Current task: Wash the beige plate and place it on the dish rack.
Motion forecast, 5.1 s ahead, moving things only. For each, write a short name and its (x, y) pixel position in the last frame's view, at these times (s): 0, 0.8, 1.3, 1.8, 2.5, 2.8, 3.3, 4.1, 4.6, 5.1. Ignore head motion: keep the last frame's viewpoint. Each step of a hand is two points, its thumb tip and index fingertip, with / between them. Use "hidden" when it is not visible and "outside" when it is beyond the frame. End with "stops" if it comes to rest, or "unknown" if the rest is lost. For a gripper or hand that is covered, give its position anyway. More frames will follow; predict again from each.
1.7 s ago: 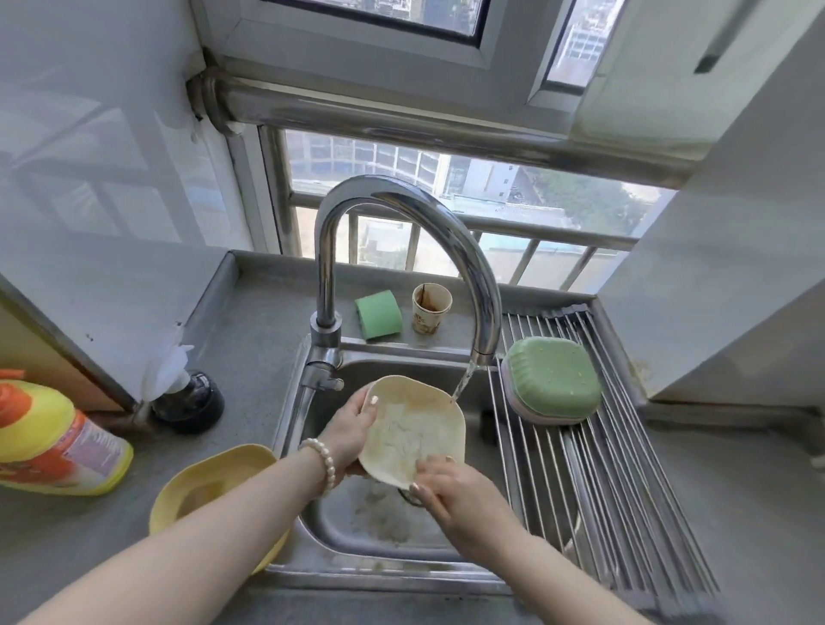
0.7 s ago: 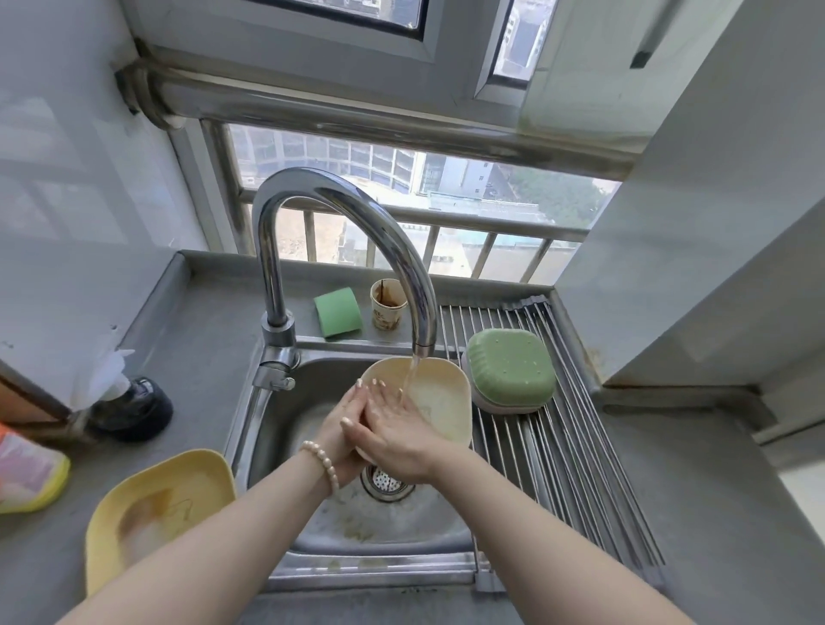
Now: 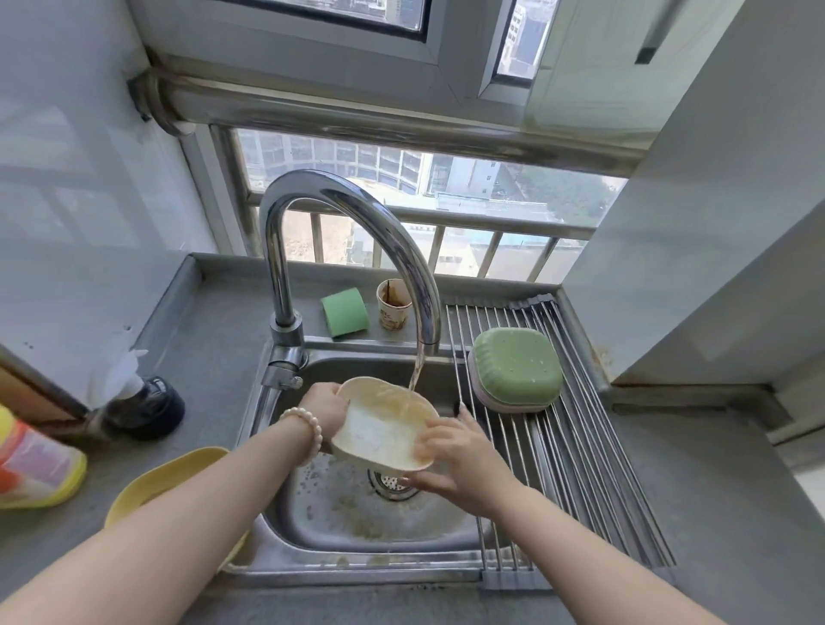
beige square plate: (384, 424) (399, 403) (398, 411) (413, 419) (407, 422) (414, 417) (413, 404) (389, 419) (407, 420) (408, 402)
left hand: (343, 398)/(351, 405) (379, 365)/(392, 378) (401, 347)/(384, 376) (431, 353)/(394, 383) (405, 336)/(399, 372) (457, 365)/(411, 373) (391, 336)/(384, 369) (384, 316)/(383, 378) (413, 351)/(397, 377) (419, 353)/(363, 350)
right hand: (399, 481)/(410, 459) (455, 346)/(442, 347) (412, 342)/(415, 380) (447, 350)/(438, 384) (456, 372)/(440, 398) (465, 370)/(442, 394) (460, 374)/(452, 386) (399, 335)/(391, 354) (441, 350)/(426, 398) (476, 364)/(443, 384)

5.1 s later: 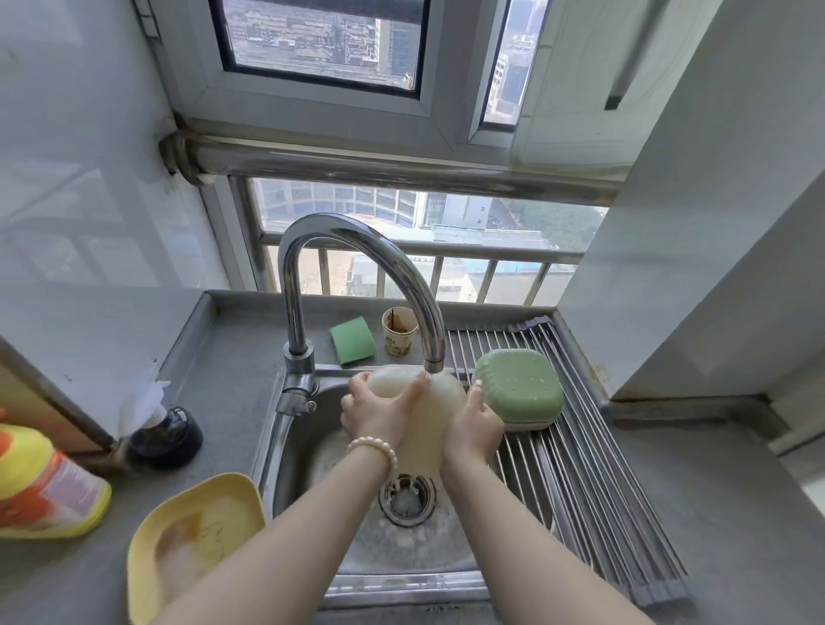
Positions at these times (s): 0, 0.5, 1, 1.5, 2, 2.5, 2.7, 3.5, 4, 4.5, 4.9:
beige square plate: (416, 421) (419, 432) (416, 419) (421, 430) (419, 428) (426, 428) (414, 418) (408, 426) (421, 444) (431, 436) (427, 439)
left hand: (425, 374)/(372, 374) (377, 365)/(381, 386) (383, 354)/(376, 407) (424, 366)/(409, 378) (415, 358)/(402, 381) (427, 394)/(404, 364) (388, 353)/(388, 387) (364, 369)/(377, 394) (460, 412)/(446, 373) (459, 422)/(460, 380) (441, 416)/(434, 372)
right hand: (479, 383)/(449, 402) (467, 399)/(447, 419) (470, 380)/(457, 391) (442, 372)/(431, 391) (447, 377)/(439, 387) (451, 371)/(440, 376) (442, 356)/(433, 371) (419, 391)/(435, 368) (458, 385)/(449, 415) (478, 402)/(461, 412) (476, 405)/(448, 414)

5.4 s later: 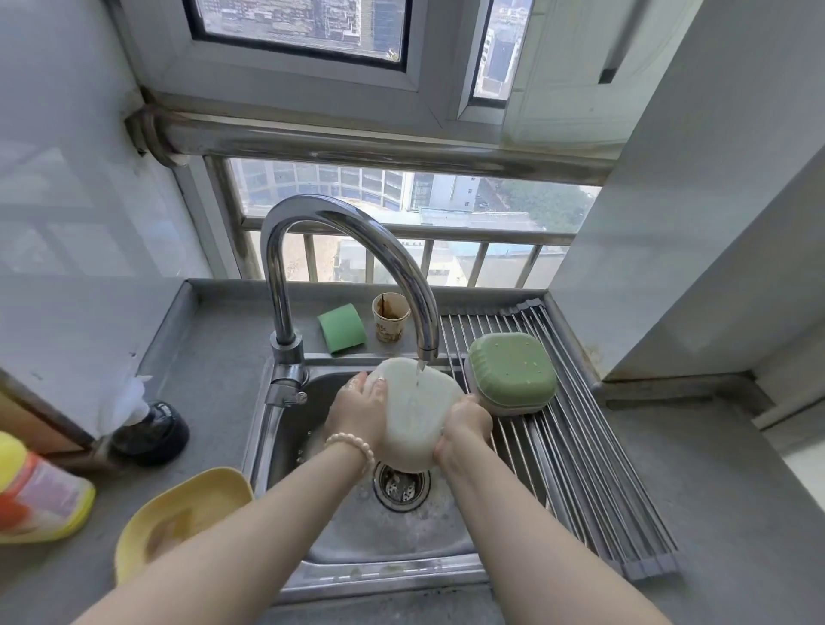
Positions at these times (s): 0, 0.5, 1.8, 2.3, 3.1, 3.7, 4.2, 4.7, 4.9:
beige square plate: (412, 414) (375, 425) (392, 390) (377, 392) (364, 394) (370, 386) (375, 395) (388, 403) (378, 405)
left hand: (378, 377)/(364, 371) (364, 372)/(391, 420) (348, 341)/(364, 370) (343, 345)/(354, 380) (358, 409)/(365, 396) (374, 427)/(381, 412) (348, 399)/(365, 403) (354, 411)/(354, 387) (345, 408)/(349, 381)
right hand: (462, 392)/(438, 398) (391, 405)/(409, 426) (358, 457)/(336, 400) (390, 451)/(390, 444) (359, 453)/(355, 452) (388, 459)/(376, 446) (405, 444)/(397, 437) (388, 452)/(386, 456) (401, 461)/(410, 458)

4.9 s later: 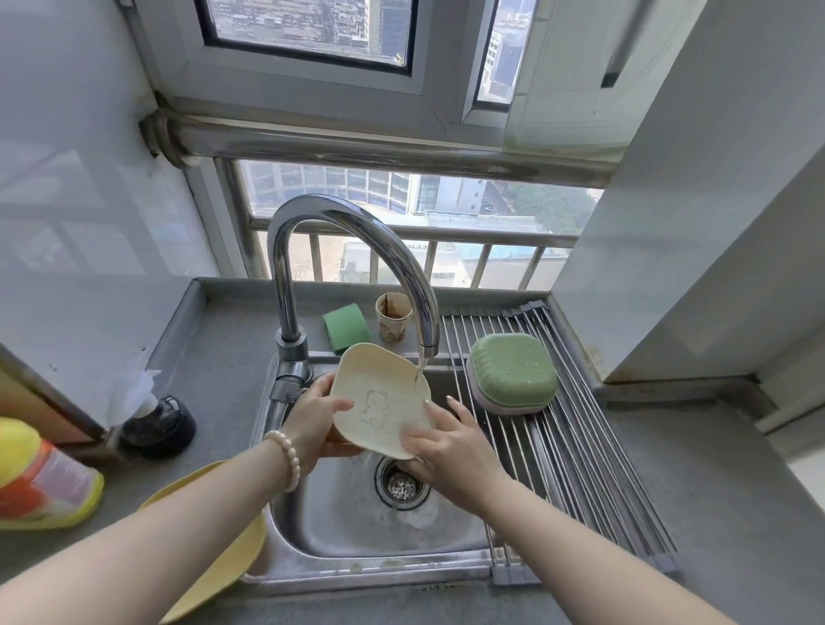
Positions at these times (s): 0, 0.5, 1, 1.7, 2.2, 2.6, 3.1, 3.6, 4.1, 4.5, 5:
beige square plate: (380, 401) (375, 391) (373, 411) (381, 402) (401, 416) (417, 409) (409, 435) (416, 413) (422, 433) (430, 405) (401, 414)
left hand: (348, 403)/(353, 377) (380, 420)/(344, 386) (343, 383)/(351, 368) (345, 402)/(338, 357) (358, 447)/(364, 401) (376, 427)/(378, 356) (362, 459)/(374, 455) (375, 404)/(386, 365) (375, 433)/(395, 414) (375, 389)/(393, 385) (358, 380)/(370, 379)
right hand: (403, 456)/(412, 453) (390, 470)/(379, 454) (433, 459)/(413, 441) (397, 426)/(410, 453) (444, 420)/(429, 400) (440, 435)/(444, 407) (451, 399)/(449, 427) (435, 453)/(436, 426) (397, 432)/(436, 397) (370, 429)/(378, 381) (413, 483)/(387, 455)

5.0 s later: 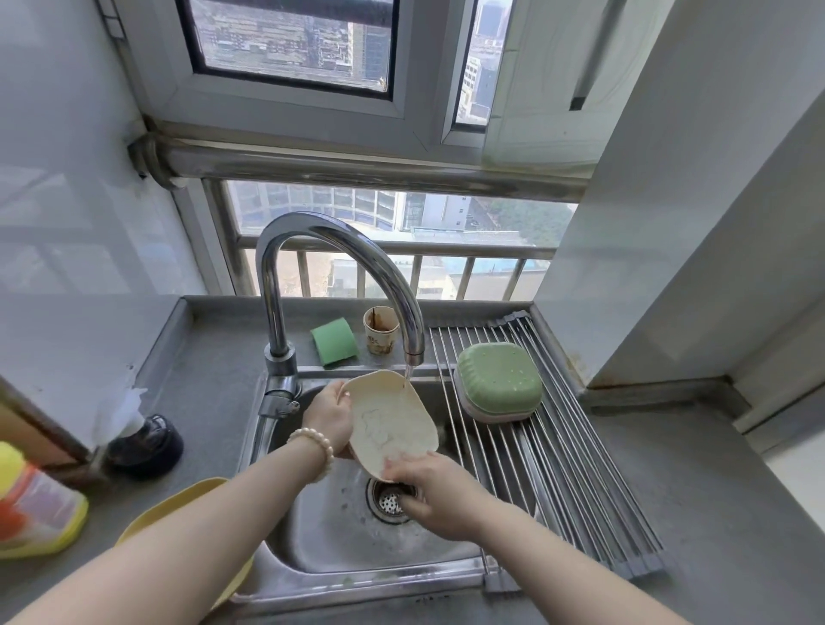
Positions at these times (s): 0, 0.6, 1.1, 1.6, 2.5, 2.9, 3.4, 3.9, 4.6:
beige square plate: (389, 424) (397, 439) (398, 429) (441, 416) (448, 408) (433, 419) (419, 424) (424, 424) (391, 422)
left hand: (346, 392)/(358, 390) (360, 433)/(373, 435) (361, 401)/(371, 390) (394, 402)/(422, 404) (406, 367)/(396, 390) (402, 393)/(391, 429) (390, 388)/(396, 400) (389, 383)/(394, 388) (364, 380)/(376, 397)
right hand: (403, 492)/(377, 466) (429, 409)/(423, 420) (421, 440)/(416, 438) (472, 401)/(471, 399) (490, 406)/(474, 414) (481, 389)/(459, 396) (471, 388)/(446, 389) (475, 404)/(479, 383) (441, 366)/(430, 380)

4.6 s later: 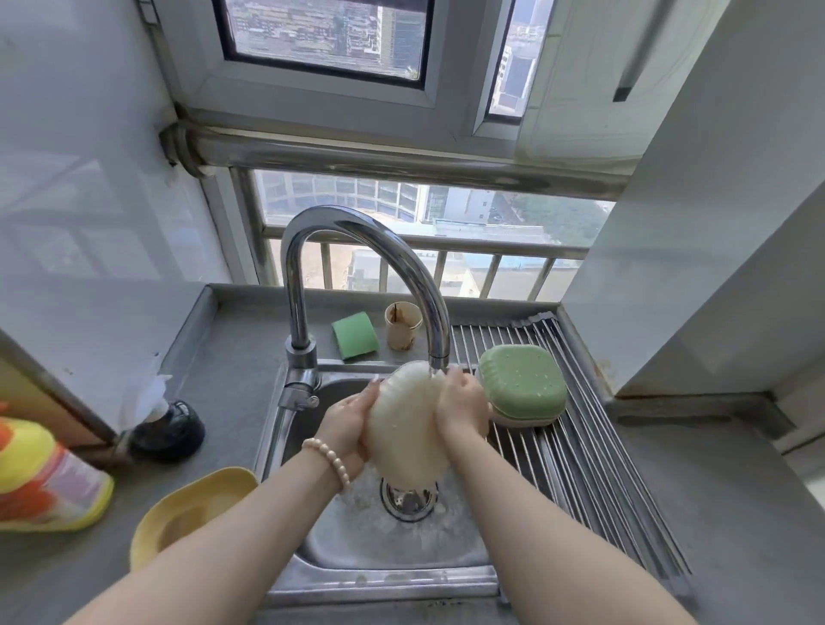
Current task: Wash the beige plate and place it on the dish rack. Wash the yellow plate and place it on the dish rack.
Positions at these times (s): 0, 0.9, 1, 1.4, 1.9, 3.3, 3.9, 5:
beige square plate: (410, 425) (434, 441) (434, 438) (493, 410) (531, 368) (521, 380) stops
yellow square plate: (196, 527) (196, 527) (196, 527) (196, 527) (196, 527) (210, 561) (225, 540) (343, 480)
left hand: (383, 379)/(395, 397) (418, 393)/(397, 398) (415, 397)/(391, 397) (471, 394)/(445, 384) (508, 361)/(500, 351) (255, 475)/(275, 463) (259, 456)/(267, 448) (327, 408)/(344, 446)
right hand: (463, 368)/(451, 381) (453, 378)/(456, 403) (467, 380)/(469, 397) (500, 393)/(517, 391) (545, 354)/(557, 355) (236, 531)/(278, 534) (286, 512)/(281, 542) (402, 462)/(384, 470)

